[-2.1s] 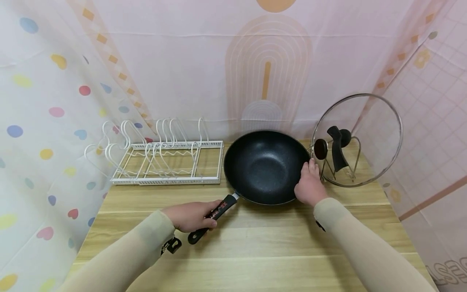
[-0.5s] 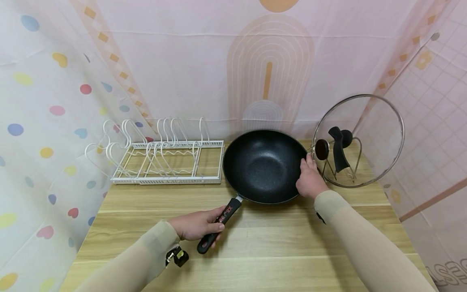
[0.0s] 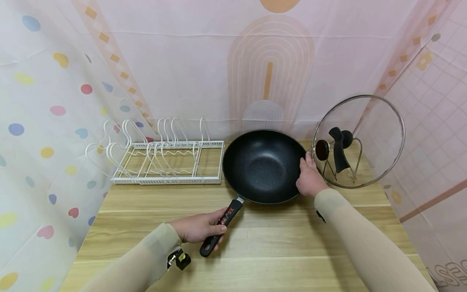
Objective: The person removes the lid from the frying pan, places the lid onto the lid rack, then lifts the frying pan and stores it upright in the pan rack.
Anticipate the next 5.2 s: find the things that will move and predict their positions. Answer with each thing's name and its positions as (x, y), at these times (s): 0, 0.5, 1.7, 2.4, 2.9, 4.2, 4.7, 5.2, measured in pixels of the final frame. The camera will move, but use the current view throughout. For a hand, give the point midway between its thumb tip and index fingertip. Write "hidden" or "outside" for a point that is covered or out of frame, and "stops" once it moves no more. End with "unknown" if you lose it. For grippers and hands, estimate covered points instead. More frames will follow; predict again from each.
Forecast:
left hand: (219, 216) (220, 216) (226, 223) (229, 226) (231, 221) (237, 232) (240, 233) (243, 234)

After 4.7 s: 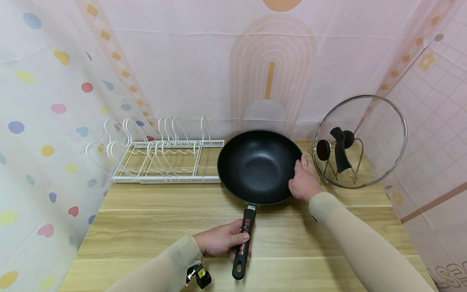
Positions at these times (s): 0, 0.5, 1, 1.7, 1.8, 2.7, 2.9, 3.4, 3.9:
left hand: (240, 233) (244, 234) (245, 236) (248, 236) (249, 237) (252, 237) (251, 236) (248, 218) (247, 212)
right hand: (284, 169) (283, 168) (283, 167) (282, 166) (282, 165) (283, 163) (282, 168) (274, 186) (265, 205)

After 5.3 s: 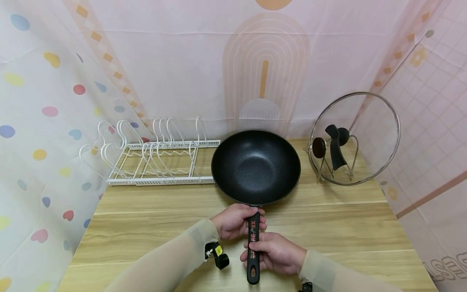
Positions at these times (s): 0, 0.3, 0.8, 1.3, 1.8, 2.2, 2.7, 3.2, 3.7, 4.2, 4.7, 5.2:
right hand: (235, 244) (235, 243) (234, 242) (236, 238) (238, 236) (238, 235) (239, 233) stops

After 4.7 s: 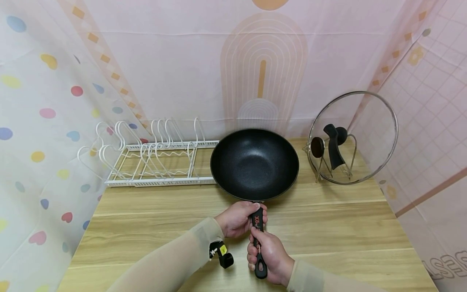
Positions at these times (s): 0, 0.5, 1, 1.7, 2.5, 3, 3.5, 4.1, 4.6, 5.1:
black frying pan: (255, 165) (255, 165) (255, 165) (254, 164) (253, 161) (252, 159) (251, 157) (250, 155) (250, 152) (250, 151)
left hand: (253, 207) (253, 207) (253, 207) (253, 207) (252, 204) (252, 203) (251, 202) (251, 200) stops

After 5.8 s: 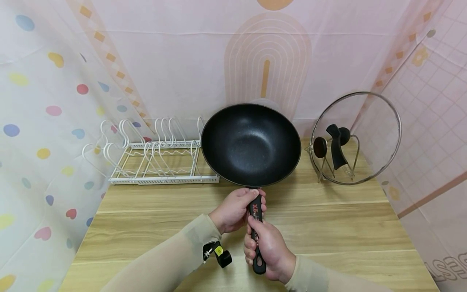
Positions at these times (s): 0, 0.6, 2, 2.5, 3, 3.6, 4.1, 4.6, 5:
black frying pan: (251, 146) (250, 143) (240, 134) (236, 133) (231, 131) (225, 131) (220, 130) (217, 129) (212, 129)
left hand: (252, 194) (251, 191) (242, 184) (238, 182) (234, 182) (228, 182) (224, 182) (220, 181) (216, 181)
right hand: (236, 222) (234, 220) (225, 215) (221, 214) (217, 213) (211, 214) (206, 215) (202, 215) (197, 215)

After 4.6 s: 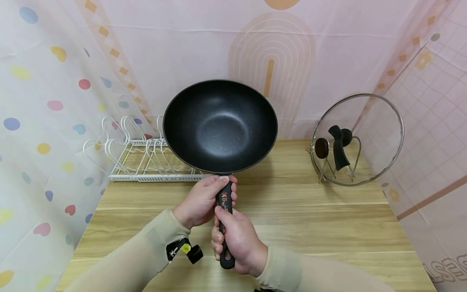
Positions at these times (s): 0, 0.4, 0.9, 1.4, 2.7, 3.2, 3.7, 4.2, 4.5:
black frying pan: (220, 127) (216, 127) (211, 126) (203, 124) (188, 122) (185, 122) (181, 120) (174, 118) (172, 118)
left hand: (223, 180) (219, 180) (214, 178) (208, 178) (196, 176) (192, 175) (190, 174) (186, 175) (184, 175)
right hand: (204, 213) (200, 213) (194, 213) (188, 213) (173, 213) (170, 213) (168, 214) (166, 221) (163, 221)

